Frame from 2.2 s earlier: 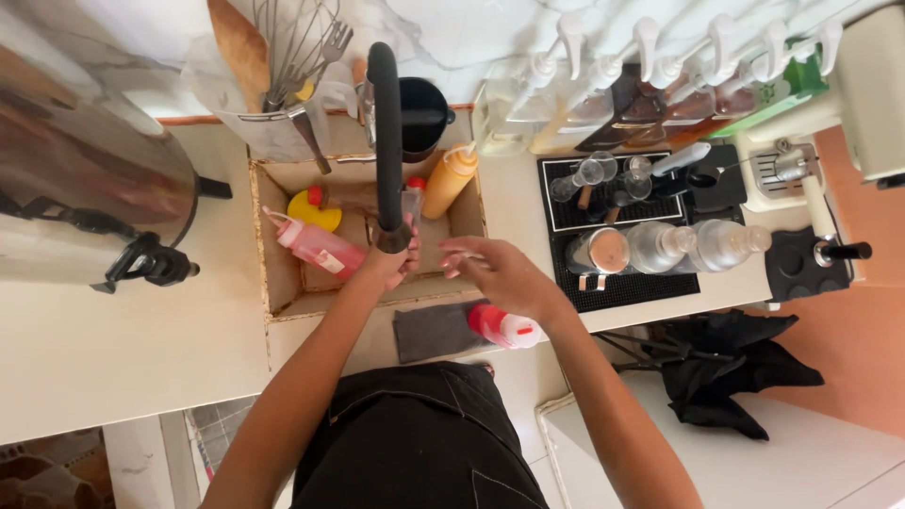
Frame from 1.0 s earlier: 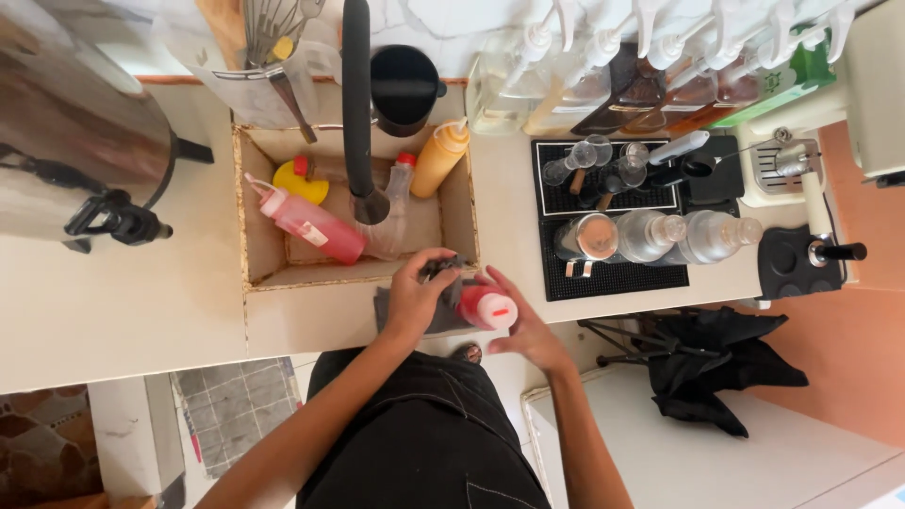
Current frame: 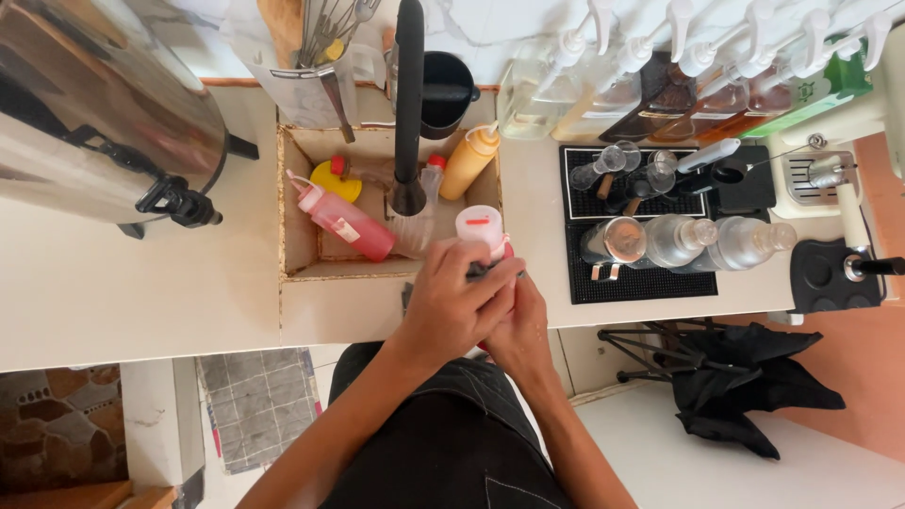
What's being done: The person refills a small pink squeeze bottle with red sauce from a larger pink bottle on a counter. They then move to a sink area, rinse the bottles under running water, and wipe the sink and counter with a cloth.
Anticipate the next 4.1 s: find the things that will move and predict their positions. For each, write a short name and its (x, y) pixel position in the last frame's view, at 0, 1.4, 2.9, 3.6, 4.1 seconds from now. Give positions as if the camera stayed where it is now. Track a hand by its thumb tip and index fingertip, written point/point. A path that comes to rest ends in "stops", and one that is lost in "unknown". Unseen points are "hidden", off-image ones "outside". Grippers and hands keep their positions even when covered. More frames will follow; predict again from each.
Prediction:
red sauce bottle with white cap: (484, 247) (519, 268) (569, 226) (562, 280) (635, 425)
dark grey wiping cloth: (478, 270) (506, 285) (571, 260) (475, 312) (400, 320)
left hand: (507, 288)/(518, 265) (530, 278)/(518, 267) (562, 335)/(599, 302) (461, 303)/(477, 283) (508, 363)/(516, 367)
right hand: (475, 288)/(486, 258) (494, 294)/(523, 264) (619, 245)/(532, 246) (566, 301)/(573, 264) (654, 446)/(641, 403)

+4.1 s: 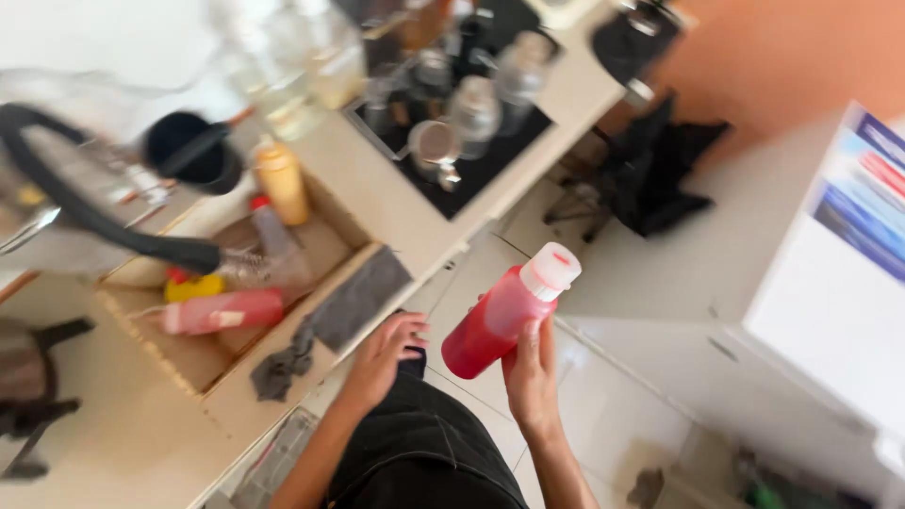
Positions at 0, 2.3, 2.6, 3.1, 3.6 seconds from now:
red sauce bottle with white cap: (506, 314) outside outside outside outside
left hand: (408, 328)/(426, 324) outside outside outside outside
right hand: (537, 318)/(519, 285) outside outside outside outside

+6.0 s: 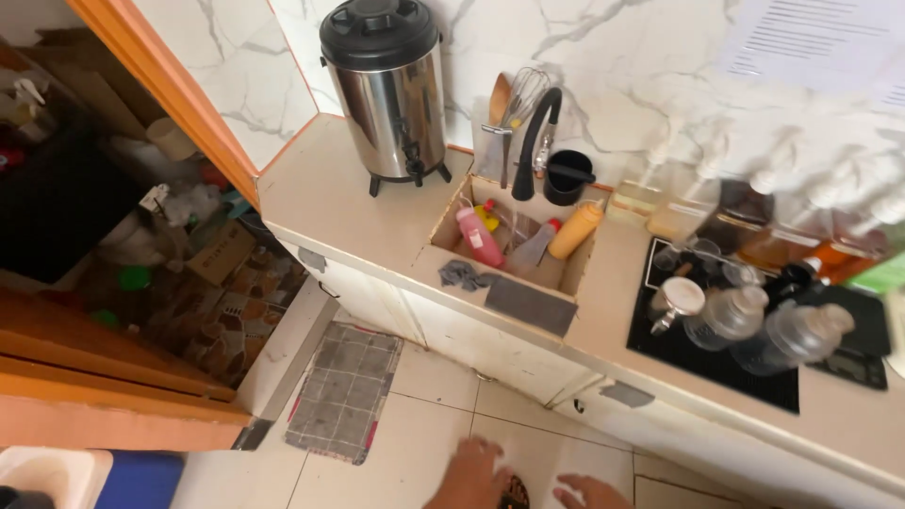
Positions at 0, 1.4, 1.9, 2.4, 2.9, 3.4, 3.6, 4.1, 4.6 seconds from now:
dark grey wiping cloth: (461, 276) (482, 167) (495, 151) (493, 153) (499, 159) (500, 176) hidden hidden hidden
left hand: (508, 472)/(499, 453) (489, 200)/(491, 199) (493, 183)/(499, 185) (501, 182)/(503, 187) (496, 192)/(501, 186) (500, 206)/(506, 214) (528, 201)/(521, 213) (517, 188)/(519, 189) (518, 209)/(520, 221)
right hand: outside/(561, 496) (494, 184)/(498, 187) (523, 168)/(524, 171) (501, 182)/(507, 182) (524, 181)/(525, 181) (518, 177)/(521, 178) (514, 179)/(515, 186) (530, 202)/(530, 208) (504, 190)/(519, 185)

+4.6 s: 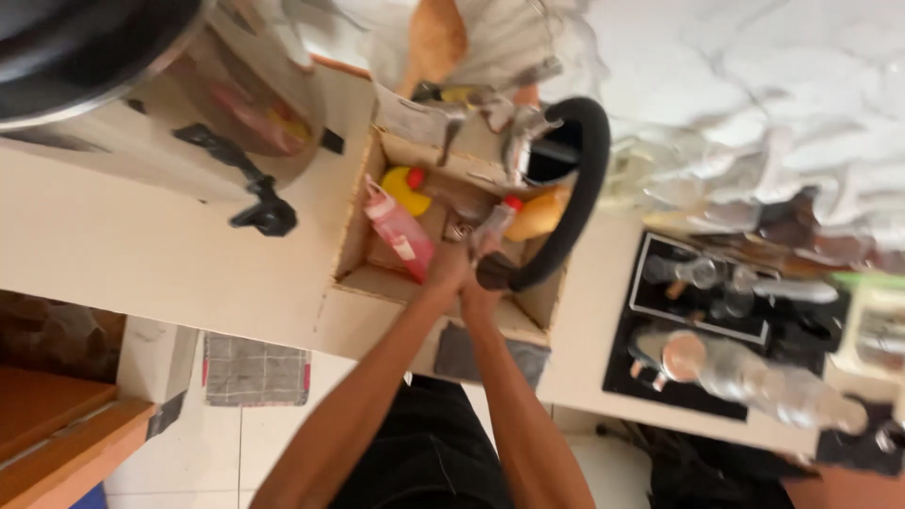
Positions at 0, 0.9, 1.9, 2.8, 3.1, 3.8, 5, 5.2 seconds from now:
dark grey wiping cloth: hidden (467, 261) (459, 253) (511, 276) (513, 260) (524, 279) (473, 260) (476, 247)
left hand: (478, 238)/(480, 246) (475, 260)/(471, 252) (429, 277)/(440, 274) (496, 164)/(466, 148) (512, 190)/(503, 170) (564, 243)/(561, 224) (466, 258)/(473, 242) (454, 252)/(463, 254)
right hand: (464, 254)/(488, 235) (488, 249)/(462, 250) (482, 239)/(442, 235) (521, 247)/(511, 245) (527, 242)/(515, 241) (534, 251)/(522, 253) (496, 243)/(483, 239) (497, 241)/(484, 229)

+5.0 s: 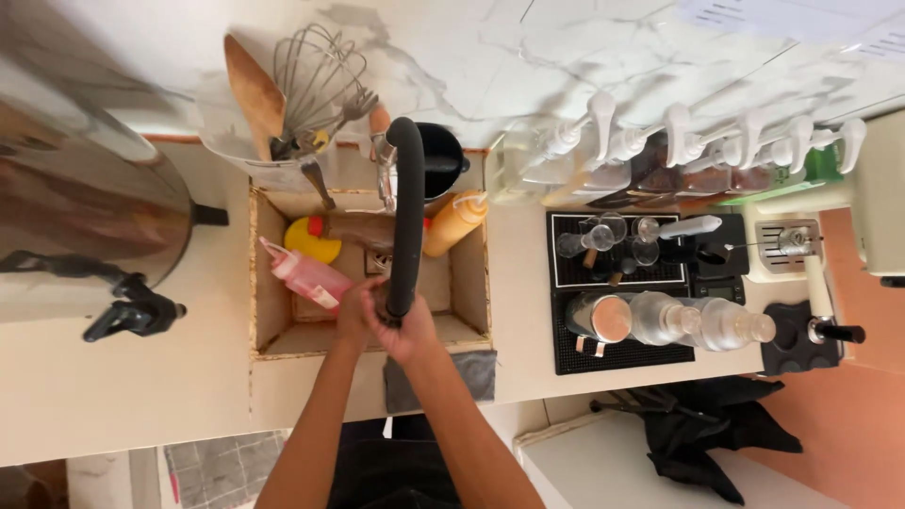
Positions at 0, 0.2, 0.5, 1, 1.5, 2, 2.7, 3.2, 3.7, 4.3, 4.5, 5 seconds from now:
dark grey wiping cloth: (383, 301) (382, 288) (382, 302) (383, 327) (383, 352) (374, 360) (297, 389) (308, 396) (307, 394) (278, 382) (187, 348) (133, 351)
left hand: (379, 300)/(383, 281) (368, 297)/(379, 295) (371, 294)/(382, 308) (362, 295)/(382, 305) (385, 323)/(392, 327) (364, 364)/(361, 352) (235, 435)/(248, 419) (253, 414)/(247, 405) (308, 409)/(282, 382) (289, 363)/(230, 371) (192, 325)/(128, 337) (165, 333)/(85, 323)
right hand: (396, 281)/(382, 281) (392, 280)/(377, 272) (371, 296)/(379, 273) (387, 275)/(368, 288) (394, 289)/(387, 293) (419, 334)/(418, 325) (361, 419)/(352, 409) (357, 397)/(358, 394) (337, 402)/(330, 381) (332, 397)/(327, 363) (342, 372)/(342, 339) (344, 376)/(346, 347)

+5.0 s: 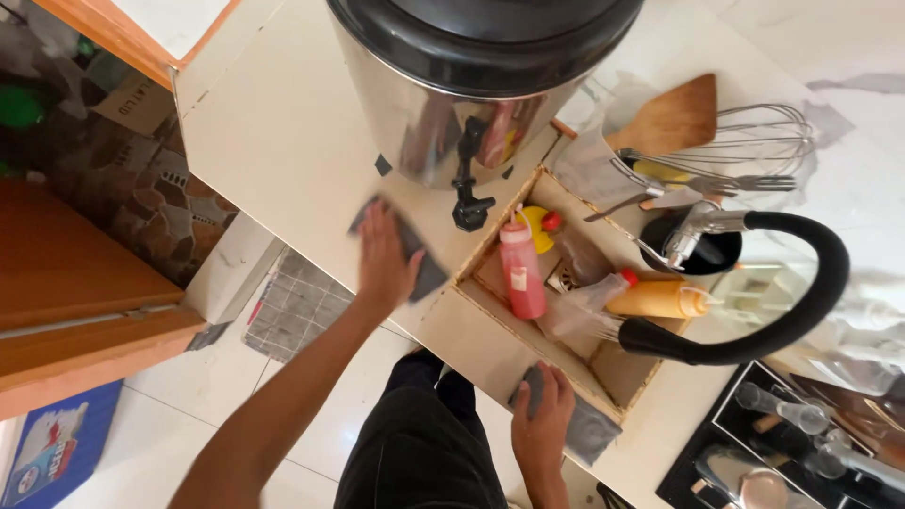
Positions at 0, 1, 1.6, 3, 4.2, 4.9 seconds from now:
dark grey wiping cloth: (397, 249) hidden (415, 303) (191, 89) (415, 308) (418, 311)
left hand: (424, 251)/(388, 208) (464, 220)/(453, 187) (378, 287)/(350, 244) (213, 72)/(151, 64) (447, 310)/(407, 271) (431, 311)/(391, 283)
right hand: (525, 386)/(542, 365) (519, 371)/(535, 351) (526, 355)/(533, 330) unknown

